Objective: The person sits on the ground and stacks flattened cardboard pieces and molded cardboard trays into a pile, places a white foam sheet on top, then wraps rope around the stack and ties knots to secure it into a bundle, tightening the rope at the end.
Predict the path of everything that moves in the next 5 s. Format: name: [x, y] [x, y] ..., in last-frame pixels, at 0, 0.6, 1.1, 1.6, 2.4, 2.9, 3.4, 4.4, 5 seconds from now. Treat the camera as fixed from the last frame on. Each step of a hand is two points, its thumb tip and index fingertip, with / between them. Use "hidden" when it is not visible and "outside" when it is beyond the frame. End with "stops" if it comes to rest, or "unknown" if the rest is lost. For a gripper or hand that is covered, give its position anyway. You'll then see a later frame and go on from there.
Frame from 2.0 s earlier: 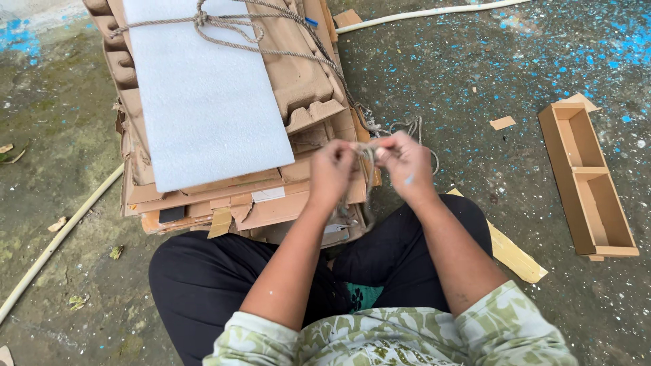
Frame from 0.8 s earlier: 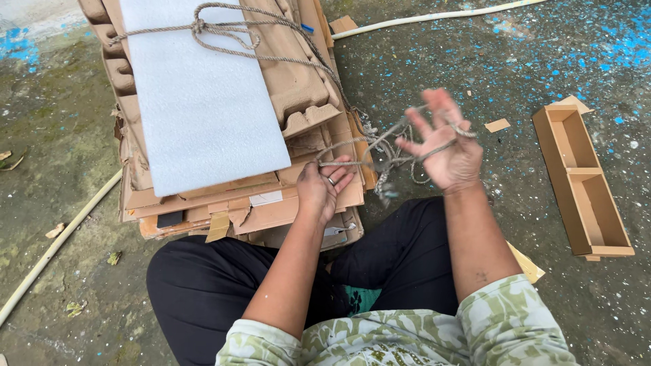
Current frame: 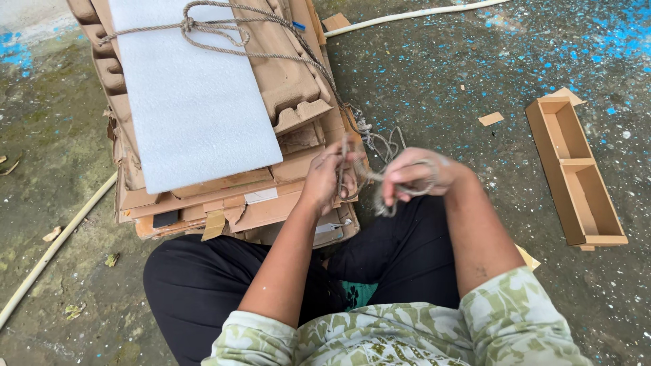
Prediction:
gray-brown twisted rope: [374, 175] [369, 162] [355, 170] [371, 150] [379, 170] [355, 166] [338, 85] [238, 95] [245, 139]
left hand: [337, 160]/[350, 142] [376, 193]/[379, 151] [352, 172]/[354, 171] [300, 145]/[311, 144] [266, 163]/[265, 162] [341, 156]/[337, 152] [349, 127]/[333, 104] [240, 104]/[241, 113] [254, 158]/[258, 164]
right hand: [396, 179]/[392, 195] [368, 147]/[362, 145] [354, 192]/[333, 150] [481, 143]/[442, 138] [546, 144]/[508, 140] [364, 157]/[351, 142] [338, 89]/[333, 85] [265, 76]/[258, 69] [232, 123]/[228, 92]

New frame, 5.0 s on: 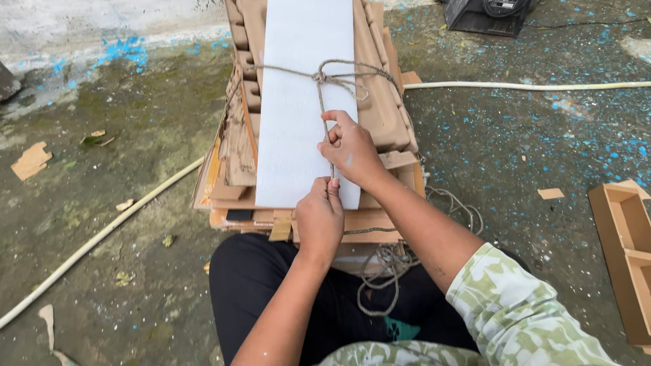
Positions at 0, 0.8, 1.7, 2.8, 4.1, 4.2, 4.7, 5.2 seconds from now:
gray-brown twisted rope: [330, 163] [325, 209] [320, 229] [319, 231] [329, 236] [335, 228] [360, 235] [364, 213]
left hand: [335, 181]/[334, 187] [325, 220]/[329, 234] [325, 235]/[324, 246] [325, 235]/[324, 245] [338, 248]/[335, 253] [345, 243]/[341, 247] [368, 251]/[362, 258] [377, 234]/[370, 240]
right hand: [322, 147]/[325, 121] [322, 204]/[327, 202] [332, 273]/[338, 278] [347, 255]/[344, 264] [361, 233]/[360, 236] [365, 224]/[367, 230] [383, 223]/[376, 222] [385, 211]/[387, 204]

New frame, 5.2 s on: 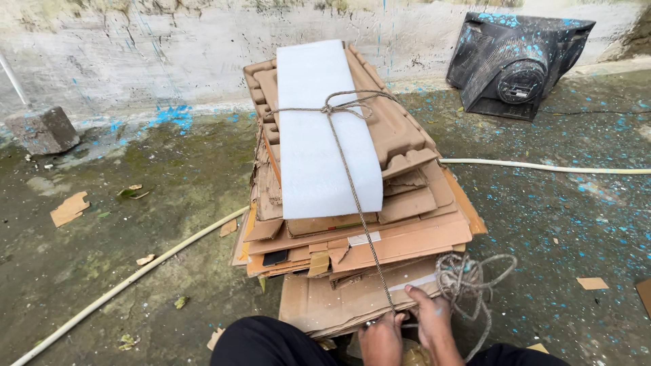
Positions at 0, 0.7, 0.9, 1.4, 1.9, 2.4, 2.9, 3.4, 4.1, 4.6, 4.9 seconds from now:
bundle of flattened cardboard with trays and white foam sheet: [346, 185] [360, 196] [355, 196] stops
gray-brown twisted rope: [387, 290] [399, 315] [392, 316] [399, 249] [391, 135] [385, 127] [400, 112] [393, 103] [371, 126] stops
left hand: [402, 315]/[393, 323] [399, 342]/[388, 347] [398, 342]/[385, 351] [382, 279]/[396, 285] [390, 135]/[380, 124] [372, 104]/[360, 107] [372, 103]/[360, 107] [360, 97]/[352, 105] [334, 91]/[330, 94] [415, 173]/[392, 140] [405, 170]/[377, 136]
right hand: [410, 290]/[412, 282] [406, 330]/[405, 339] [404, 310]/[402, 304] [396, 298]/[402, 297] [411, 136]/[414, 127] [451, 113]/[454, 116] [533, 122]/[587, 110] [487, 21]/[488, 16] [430, 141]/[425, 134] [491, 229]/[484, 233] [470, 270]/[448, 282]

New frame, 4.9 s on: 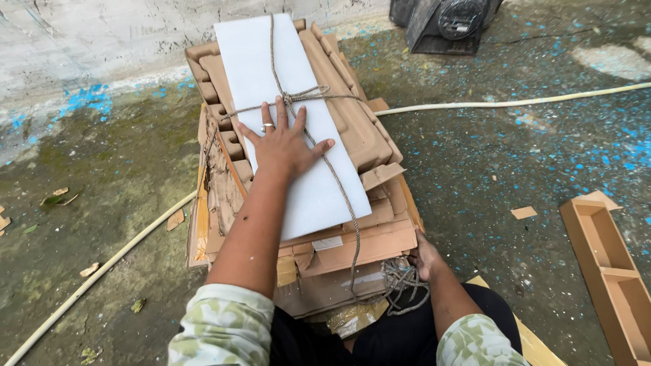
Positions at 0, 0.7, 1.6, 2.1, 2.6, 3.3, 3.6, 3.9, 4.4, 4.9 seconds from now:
bundle of flattened cardboard with trays and white foam sheet: [300, 165] [300, 164] [266, 163] [204, 161] [155, 163] [93, 203] [90, 206] [89, 207] [73, 208] [73, 208]
gray-brown twisted rope: [289, 100] [289, 100] [368, 235] [265, 225] [163, 225] [52, 294] [63, 287] [61, 285] [139, 273] [305, 199]
left hand: [332, 142]/[301, 107] [330, 146]/[300, 112] [189, 152]/[154, 134] [84, 200]/[88, 203] [32, 265]/[44, 261] [105, 307]/[108, 296] [120, 311]/[126, 302] [119, 315]/[134, 316] [173, 300]/[162, 299] [216, 237]/[229, 230]
right hand: [414, 221]/[398, 233] [375, 256]/[380, 251] [378, 205]/[391, 206] [257, 195]/[283, 181] [147, 269]/[155, 192] [52, 309]/outside [65, 306]/outside [117, 304]/[68, 284] [119, 248]/[111, 248] [354, 161]/[356, 160]

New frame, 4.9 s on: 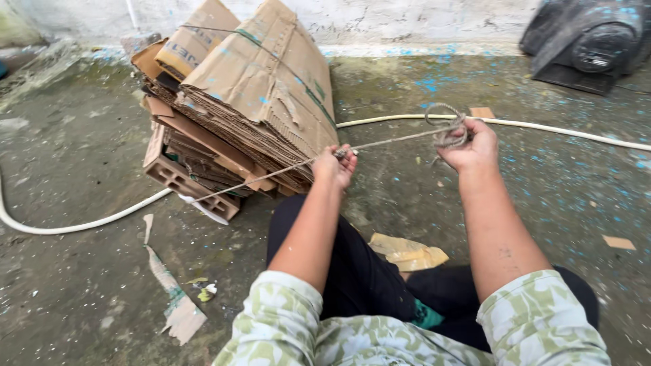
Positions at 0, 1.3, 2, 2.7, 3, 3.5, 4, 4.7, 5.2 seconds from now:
gray-brown twisted rope: [407, 137] [363, 72] [364, 66] [297, 59] [287, 72] [294, 72] [311, 66] [280, 55] [271, 17]
left hand: [332, 140]/[343, 139] [297, 41]/[297, 41] [310, 55]/[317, 61] [258, 73]/[259, 71] [255, 78]/[257, 77] [272, 76]/[272, 76] [290, 71]/[291, 70] [286, 64]/[289, 69] [273, 29]/[252, 10]
right hand: [462, 113]/[464, 113] [377, 63]/[369, 63] [379, 41]/[382, 29] [308, 66]/[304, 35] [296, 95]/[279, 70] [304, 84]/[292, 80] [337, 50]/[336, 51] [270, 59]/[267, 51] [276, 32]/[267, 14]

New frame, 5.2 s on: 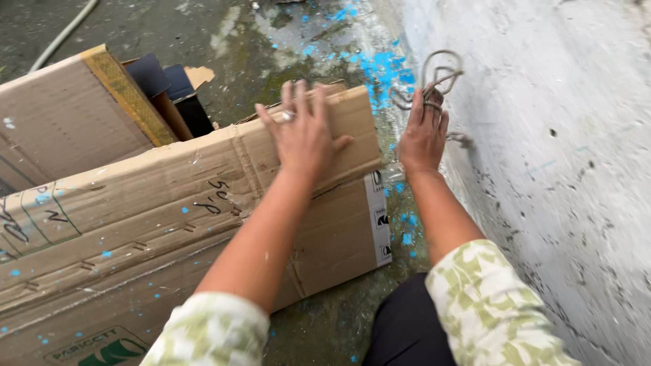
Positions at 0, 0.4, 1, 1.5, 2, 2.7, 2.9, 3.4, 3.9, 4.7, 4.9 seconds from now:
gray-brown twisted rope: [432, 89] [430, 203] [431, 173] [335, 122] [292, 152] [258, 187] [264, 202] [265, 188] [334, 114] [354, 103] [347, 84]
left hand: [347, 140]/[316, 87] [352, 138]/[314, 92] [337, 134]/[318, 109] [277, 115]/[258, 117] [159, 159]/[143, 149] [194, 180]/[186, 175] [190, 171]/[185, 167] [189, 155]/[182, 151] [263, 143]/[264, 137] [300, 129]/[297, 132] [298, 119]/[295, 130]
right hand: [415, 121]/[421, 85] [452, 195]/[439, 178] [442, 170]/[444, 179] [334, 130]/[340, 137] [258, 128]/[260, 135] [231, 204]/[227, 168] [242, 237]/[235, 208] [256, 189]/[257, 185] [351, 117]/[351, 118] [366, 80]/[362, 78] [357, 60]/[356, 57]

